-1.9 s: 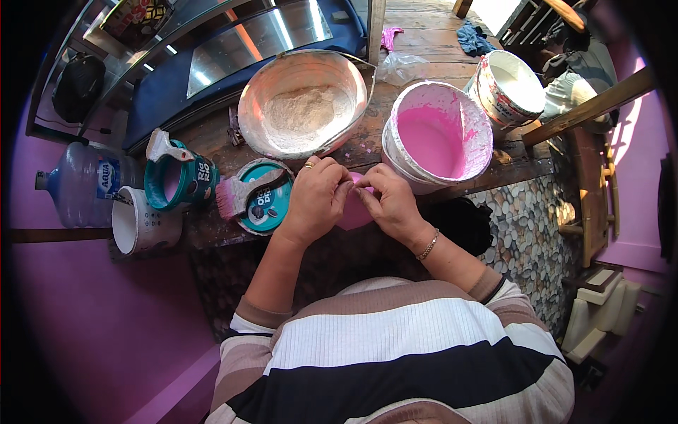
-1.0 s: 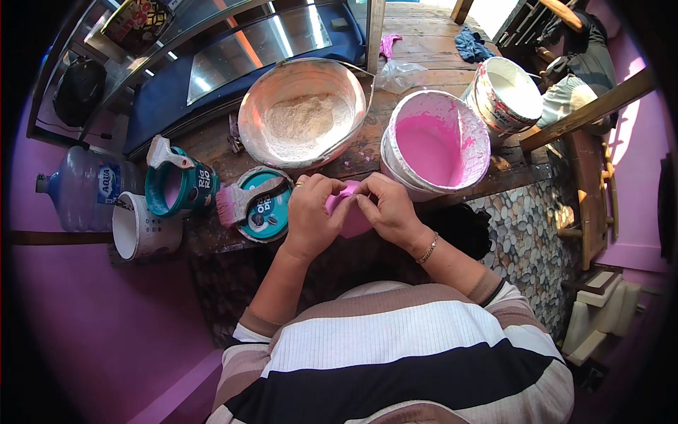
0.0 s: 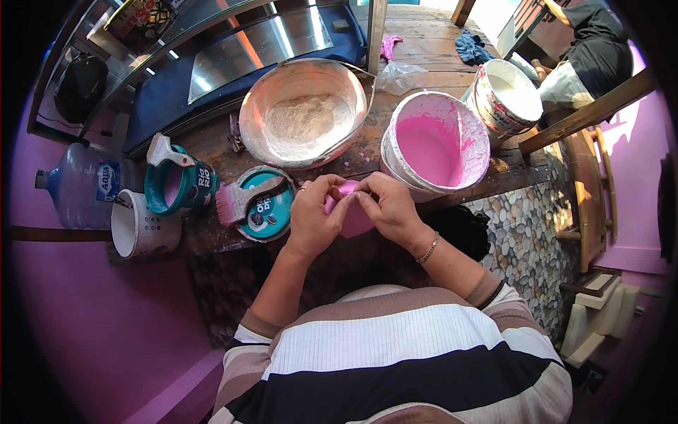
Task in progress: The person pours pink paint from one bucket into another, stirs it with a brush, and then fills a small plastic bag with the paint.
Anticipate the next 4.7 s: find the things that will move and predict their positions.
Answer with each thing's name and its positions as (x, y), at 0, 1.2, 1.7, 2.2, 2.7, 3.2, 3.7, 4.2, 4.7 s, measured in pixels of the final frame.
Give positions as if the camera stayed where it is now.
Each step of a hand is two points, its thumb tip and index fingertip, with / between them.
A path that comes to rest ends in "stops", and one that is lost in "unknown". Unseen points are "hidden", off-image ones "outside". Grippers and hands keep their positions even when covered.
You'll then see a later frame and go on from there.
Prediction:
plastic bag of pink paint: (353, 212) (352, 216) (351, 216) (352, 216) (352, 216) (352, 215) (348, 216) (346, 208) (342, 201)
left hand: (350, 198)/(344, 197) (348, 197)/(346, 193) (346, 198)/(346, 192) (348, 196)/(347, 191) (348, 200)/(345, 195) (343, 206)/(340, 200) (342, 201)/(337, 198) (350, 212)/(336, 211) (355, 208)/(337, 214)

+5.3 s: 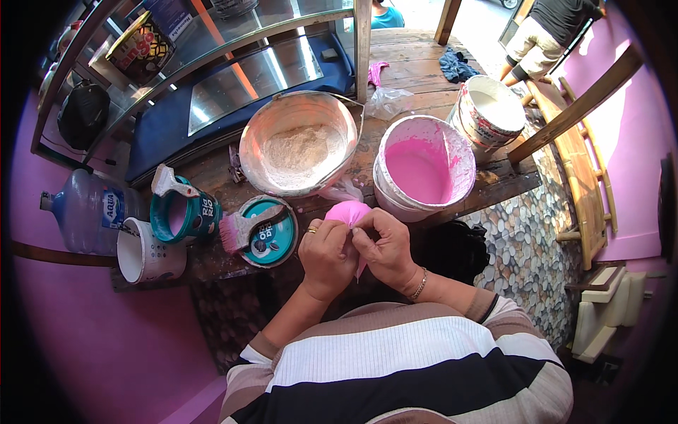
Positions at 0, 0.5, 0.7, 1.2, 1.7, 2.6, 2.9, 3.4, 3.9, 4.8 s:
plastic bag of pink paint: (349, 223) (346, 232) stops
left hand: (355, 236)/(348, 234) (339, 223)/(340, 219) (342, 227)/(344, 224) (348, 229)/(347, 226) (350, 222)/(345, 223) (346, 217)/(344, 216) (349, 217)/(347, 216) (346, 212)/(343, 210) (347, 217)/(346, 217) (344, 218)/(341, 214)
right hand: (356, 231)/(359, 232) (354, 221)/(347, 201) (354, 224)/(344, 214) (356, 223)/(357, 220) (355, 221)/(353, 218) (347, 205)/(354, 200) (354, 215)/(356, 212) (345, 205)/(349, 199) (354, 212)/(354, 210) (352, 216)/(355, 213)

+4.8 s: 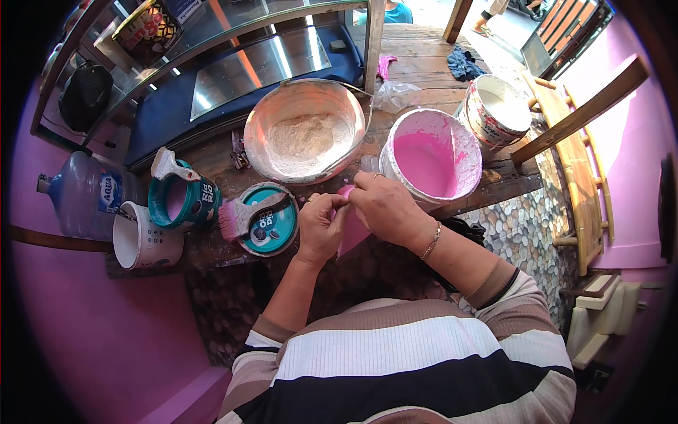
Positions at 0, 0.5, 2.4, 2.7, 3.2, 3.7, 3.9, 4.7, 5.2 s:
right hand: (357, 206)/(360, 203) (353, 204)/(357, 200) (355, 202)/(357, 200) (353, 202)/(355, 197) (349, 201)/(353, 197) (347, 191)/(352, 191) (349, 189)/(351, 188) (349, 200)/(355, 195) (349, 191)/(354, 191)

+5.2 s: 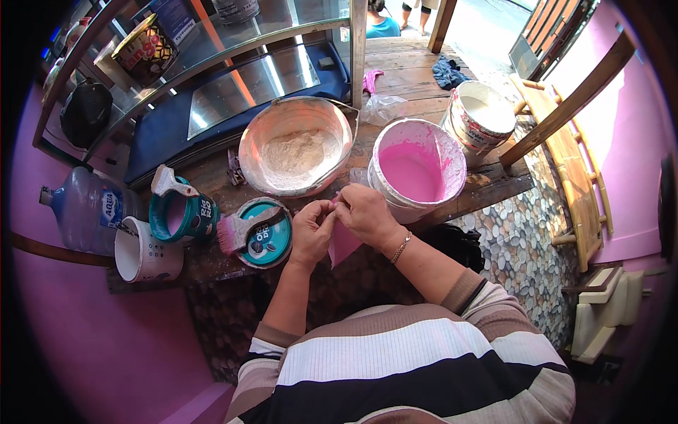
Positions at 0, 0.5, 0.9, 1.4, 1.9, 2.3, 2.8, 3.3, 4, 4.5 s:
left hand: (336, 213)/(336, 209) (336, 216)/(335, 213) (336, 217)/(334, 214) (336, 216)/(333, 212) (332, 216)/(330, 213) (331, 215)/(329, 215) (329, 218)/(326, 216) (328, 219)/(325, 218) (328, 217)/(325, 217) (341, 223)/(338, 222)
right hand: (340, 202)/(345, 201) (343, 211)/(343, 206) (343, 217)/(346, 208) (342, 217)/(347, 210) (338, 218)/(343, 214) (347, 199)/(350, 198) (350, 197)/(353, 194) (350, 199)/(352, 198) (364, 250)/(360, 200) (350, 248)/(361, 203)

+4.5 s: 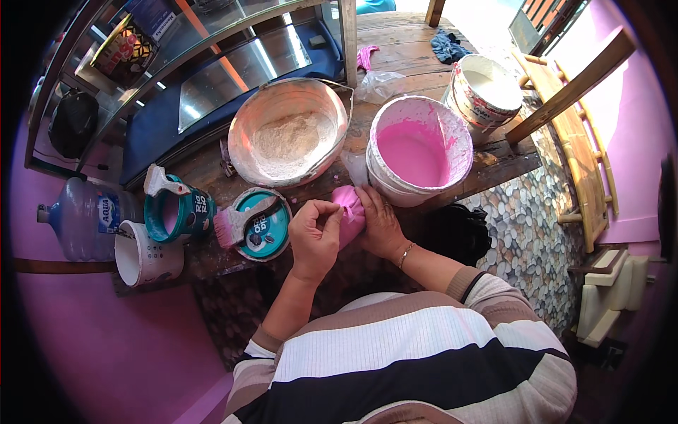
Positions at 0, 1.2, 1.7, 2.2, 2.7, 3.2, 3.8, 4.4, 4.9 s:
plastic bag of pink paint: (347, 215) (386, 240) (456, 213) (472, 185) (454, 149) (448, 145) (446, 154) (431, 142) (427, 139)
crumpled clear plastic bag: (355, 169) hidden (434, 273) (500, 250) (510, 208) (506, 187) (510, 175) (519, 182) (494, 181)
left hand: (339, 211)/(336, 211) (390, 172)/(387, 170) (449, 125)/(443, 123) (420, 124)/(424, 125) (411, 134)/(410, 135) (461, 146)/(455, 107) (437, 118)/(440, 110) (375, 108)/(383, 114) (368, 106)/(380, 111)
right hand: (352, 234)/(361, 188) (369, 277)/(390, 207) (494, 226)/(459, 189) (503, 175)/(481, 162) (473, 141)/(462, 146) (455, 128)/(443, 138) (447, 133)/(441, 146) (464, 156)/(453, 144) (467, 137)/(457, 135)

